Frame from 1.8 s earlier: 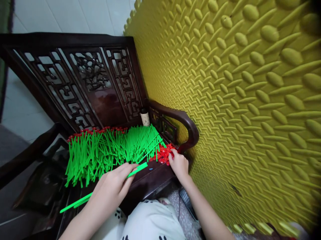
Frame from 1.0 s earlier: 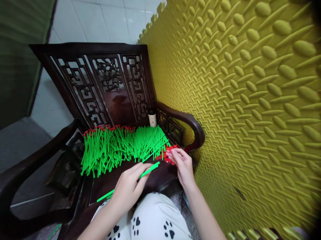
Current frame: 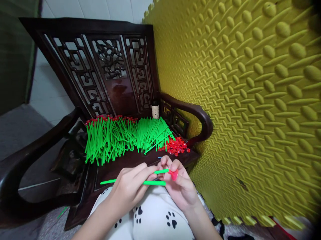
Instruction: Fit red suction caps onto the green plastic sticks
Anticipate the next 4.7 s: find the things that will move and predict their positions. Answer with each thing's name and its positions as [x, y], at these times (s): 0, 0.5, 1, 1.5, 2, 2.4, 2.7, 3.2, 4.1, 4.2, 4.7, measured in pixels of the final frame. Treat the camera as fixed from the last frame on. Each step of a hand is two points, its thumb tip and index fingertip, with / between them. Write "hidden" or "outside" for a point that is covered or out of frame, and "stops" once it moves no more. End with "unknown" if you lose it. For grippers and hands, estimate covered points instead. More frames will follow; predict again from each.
green plastic stick: [138, 177] [130, 182] [130, 183] [134, 181] [137, 180] [137, 176] [136, 178] [138, 176] [135, 176] [135, 177] [159, 163]
green plastic stick: [133, 182] [126, 189] [126, 191] [130, 190] [132, 189] [133, 183] [132, 185] [134, 181] [133, 181] [133, 181] [126, 176]
red suction cap: [174, 175] [168, 173] [167, 173] [168, 172] [169, 170] [170, 168] [169, 169] [172, 167] [167, 168] [167, 168] [192, 155]
left hand: [152, 177]/[159, 170] [149, 181]/[153, 178] [149, 181]/[154, 176] [151, 181]/[155, 176] [151, 182]/[157, 176] [152, 177]/[156, 176] [153, 178]/[157, 174] [152, 176]/[157, 176] [151, 177]/[157, 177] [151, 177]/[157, 176] [144, 171]/[151, 160]
right hand: [172, 175]/[173, 171] [168, 173]/[163, 165] [167, 170]/[169, 171] [167, 169]/[170, 173] [167, 168]/[172, 172] [170, 165]/[171, 166] [168, 165]/[171, 169] [171, 163]/[172, 168] [166, 165]/[170, 166] [166, 166]/[170, 166] [190, 155]/[191, 151]

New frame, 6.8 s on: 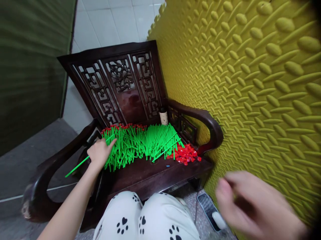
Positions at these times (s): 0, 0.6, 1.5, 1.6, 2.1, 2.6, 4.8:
green plastic stick: [86, 159] [124, 180] [127, 185] [127, 187] [118, 192] [106, 202] hidden
red suction cap: hidden [193, 158] [171, 157] [165, 169] [156, 181] [146, 190] hidden
left hand: [116, 140]/[107, 143] [151, 174]/[154, 171] [150, 177]/[155, 175] [148, 180]/[153, 176] [141, 187]/[147, 184] [135, 197]/[137, 200] [109, 144]/[106, 142]
right hand: [213, 172]/[216, 174] [192, 160]/[193, 160] [173, 156]/[174, 154] [163, 169]/[165, 162] [154, 180]/[155, 177] [144, 190]/[148, 187] unknown

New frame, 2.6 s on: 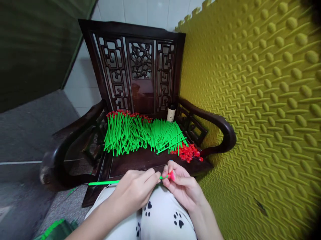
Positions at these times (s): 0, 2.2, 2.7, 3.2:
left hand: [156, 181]/[156, 184] [118, 127]/[115, 125] [129, 132]/[130, 125] [138, 157]/[155, 147]

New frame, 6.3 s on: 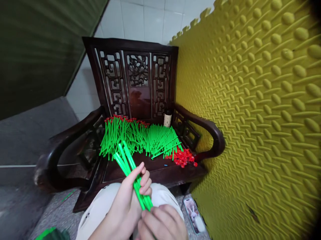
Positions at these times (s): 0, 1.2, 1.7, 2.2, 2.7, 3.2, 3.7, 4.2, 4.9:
bunch of green plastic sticks: [135, 180] [137, 179] [139, 185] [129, 179] [149, 161] [145, 167] [143, 168] [143, 172] [143, 174]
red suction cap: hidden hidden hidden hidden hidden [175, 155] [175, 162] [174, 172] [172, 179]
green plastic stick: hidden hidden hidden hidden hidden hidden [143, 169] [143, 178] [136, 177]
left hand: [143, 165]/[141, 173] [127, 137]/[134, 142] [140, 146]/[144, 151] [133, 143]/[137, 141] [164, 159]/[160, 164] [165, 162]/[159, 167] [162, 162]/[158, 170] [162, 171]/[157, 178] [158, 180]/[157, 188]

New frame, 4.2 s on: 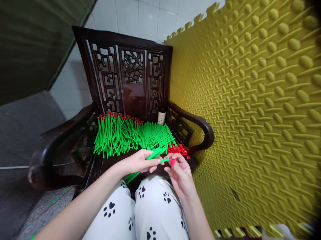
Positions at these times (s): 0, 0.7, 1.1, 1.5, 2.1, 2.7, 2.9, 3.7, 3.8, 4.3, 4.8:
bunch of green plastic sticks: [144, 164] [143, 166] [143, 165] [141, 164] [98, 152] [99, 137] [99, 138] [142, 154] [142, 155] [141, 157] [145, 161]
red suction cap: [173, 161] [172, 168] [170, 167] [169, 162] [146, 107] hidden hidden hidden hidden hidden hidden
green plastic stick: [144, 169] [138, 169] [137, 169] [135, 168] [119, 133] hidden hidden hidden hidden hidden hidden
red suction cap: hidden hidden hidden hidden hidden hidden [179, 157] [175, 149] [175, 150] [174, 152] [176, 163]
left hand: [163, 162]/[157, 169] [158, 171]/[158, 178] [158, 169]/[156, 176] [154, 167]/[156, 173] [119, 138]/[122, 137] [122, 127]/[116, 128] [123, 127]/[116, 126] [160, 152]/[155, 159] [159, 152]/[155, 159] [159, 155]/[156, 158] [161, 163]/[163, 164]
right hand: [173, 161]/[173, 159] [173, 167]/[174, 166] [169, 168]/[172, 164] [170, 163]/[173, 159] [186, 144]/[181, 142] [178, 158]/[178, 157] [178, 157]/[177, 156] [176, 149]/[174, 150] [176, 149]/[174, 150] [177, 151]/[176, 148] [175, 163]/[176, 159]

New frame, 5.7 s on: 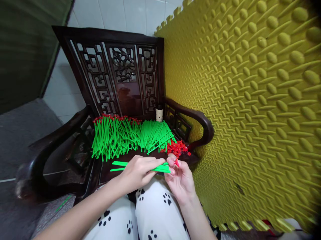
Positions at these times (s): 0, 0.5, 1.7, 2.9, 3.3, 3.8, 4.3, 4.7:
bunch of green plastic sticks: [141, 166] [142, 166] [94, 147] [136, 157] [140, 164] [139, 165] [137, 165] [135, 167]
red suction cap: [177, 163] [175, 161] [115, 109] hidden hidden hidden hidden hidden
green plastic stick: [142, 167] [142, 167] [107, 132] hidden hidden hidden hidden hidden
red suction cap: hidden hidden hidden [171, 150] [168, 156] [170, 160] [168, 164] [165, 167]
left hand: [157, 168]/[167, 163] [156, 166]/[167, 161] [111, 132]/[109, 134] [158, 154]/[158, 156] [160, 157]/[156, 161] [163, 160]/[155, 168] [161, 167]/[157, 170] [159, 170]/[156, 173]
right hand: [176, 161]/[177, 162] [174, 159]/[176, 159] [170, 143]/[171, 144] [170, 152]/[170, 153] [169, 154]/[168, 151] [170, 161]/[171, 157] [167, 165]/[169, 159] [165, 169]/[167, 161]

